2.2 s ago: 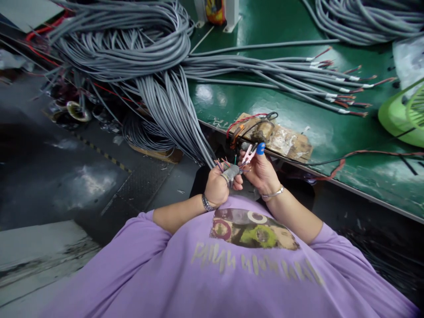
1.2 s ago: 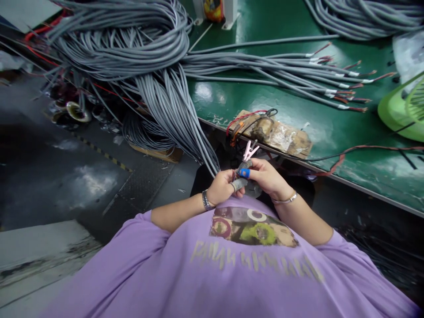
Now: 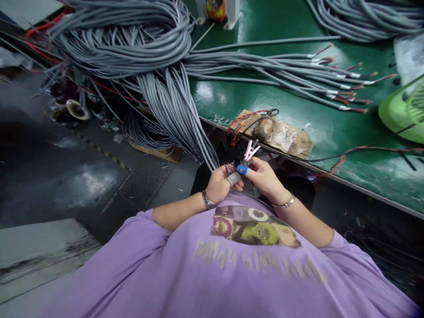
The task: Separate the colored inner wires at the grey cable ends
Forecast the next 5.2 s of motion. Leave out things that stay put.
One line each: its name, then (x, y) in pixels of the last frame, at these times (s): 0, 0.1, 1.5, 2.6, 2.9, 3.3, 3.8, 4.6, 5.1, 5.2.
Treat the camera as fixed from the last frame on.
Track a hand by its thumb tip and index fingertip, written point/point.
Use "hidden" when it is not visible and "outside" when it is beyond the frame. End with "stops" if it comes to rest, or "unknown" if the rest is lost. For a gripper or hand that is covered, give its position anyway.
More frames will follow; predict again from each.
left hand: (244, 173)/(238, 175) (245, 174)/(239, 177) (251, 166)/(243, 174) (245, 166)/(240, 174) (245, 166)/(239, 174) (241, 173)/(235, 180) (243, 169)/(238, 177) (243, 170)/(239, 178) (240, 167)/(237, 174) (239, 167)/(236, 172)
right hand: (237, 168)/(242, 169) (236, 168)/(243, 170) (263, 138)/(247, 151) (261, 137)/(247, 147) (265, 138)/(246, 150) (247, 167)/(245, 171) (246, 168)/(245, 168) (249, 163)/(246, 169) (241, 166)/(246, 169) (243, 165)/(248, 168)

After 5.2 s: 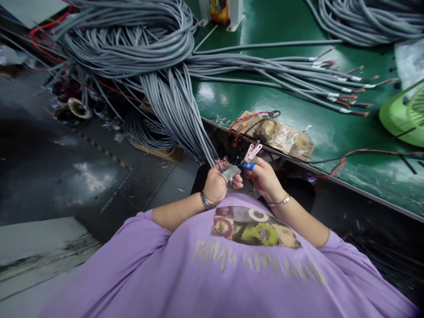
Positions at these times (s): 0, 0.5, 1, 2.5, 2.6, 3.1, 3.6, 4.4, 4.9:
left hand: (240, 167)/(237, 172) (248, 167)/(242, 175) (245, 170)/(242, 179) (241, 168)/(245, 173) (242, 166)/(247, 172) (251, 182)/(247, 167) (254, 180)/(242, 178) (244, 172)/(238, 179) (248, 174)/(241, 181)
right hand: (244, 165)/(249, 169) (262, 141)/(249, 154) (272, 140)/(250, 156) (266, 143)/(252, 160) (267, 147)/(253, 160) (238, 180)/(241, 172) (247, 170)/(246, 170) (246, 170)/(246, 170) (244, 169)/(245, 169)

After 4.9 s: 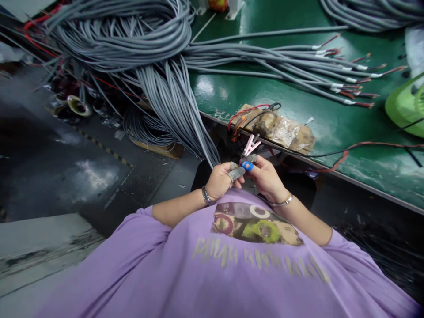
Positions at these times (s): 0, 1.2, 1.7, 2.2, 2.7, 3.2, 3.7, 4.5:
left hand: (247, 168)/(241, 176) (241, 163)/(235, 171) (243, 169)/(235, 177) (246, 174)/(236, 180) (249, 180)/(238, 184) (245, 169)/(238, 173) (246, 166)/(238, 167) (248, 171)/(239, 177)
right hand: (243, 164)/(244, 164) (239, 173)/(245, 173) (242, 168)/(247, 160) (259, 157)/(254, 157) (242, 167)/(242, 166) (263, 137)/(246, 149) (267, 130)/(247, 141) (262, 134)/(247, 148)

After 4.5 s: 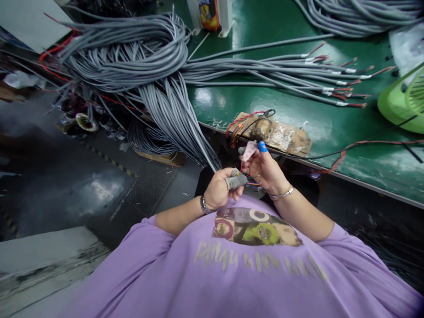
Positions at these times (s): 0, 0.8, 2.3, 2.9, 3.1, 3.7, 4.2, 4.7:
left hand: (247, 177)/(239, 183) (248, 170)/(240, 179) (245, 169)/(238, 177) (241, 169)/(235, 175) (242, 167)/(235, 172) (240, 172)/(234, 177) (240, 167)/(237, 171) (241, 168)/(238, 174)

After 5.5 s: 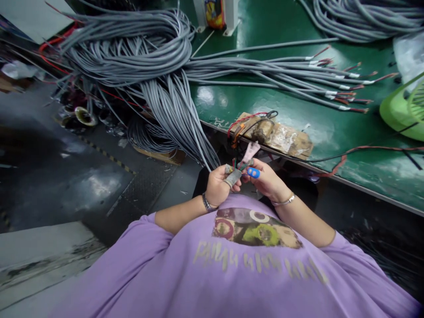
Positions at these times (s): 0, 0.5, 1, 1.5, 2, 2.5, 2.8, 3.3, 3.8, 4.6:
left hand: (241, 171)/(236, 178) (247, 175)/(241, 185) (248, 176)/(241, 185) (244, 171)/(237, 179) (246, 169)/(238, 177) (240, 170)/(237, 174) (243, 169)/(238, 173) (242, 169)/(235, 176) (243, 175)/(235, 180) (245, 172)/(239, 177)
right hand: (248, 172)/(243, 168) (243, 169)/(245, 170) (241, 171)/(242, 170) (266, 144)/(246, 159) (259, 141)/(245, 151) (258, 141)/(249, 152) (262, 143)/(246, 155) (258, 138)/(248, 149) (263, 153)/(245, 163) (249, 171)/(246, 171)

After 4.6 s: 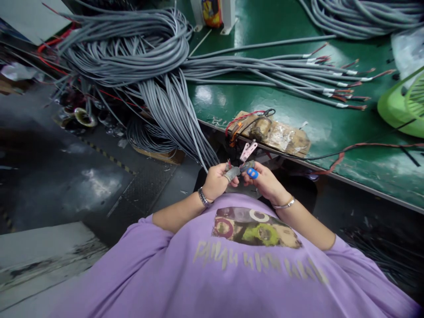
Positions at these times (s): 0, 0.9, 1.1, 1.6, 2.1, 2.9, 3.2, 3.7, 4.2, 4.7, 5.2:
right hand: (247, 169)/(244, 169) (253, 163)/(250, 170) (241, 170)/(241, 169) (240, 171)/(241, 170) (239, 170)/(241, 170) (244, 168)/(250, 169) (261, 145)/(252, 157) (258, 137)/(245, 151) (265, 136)/(245, 152) (259, 140)/(243, 152) (263, 136)/(244, 149)

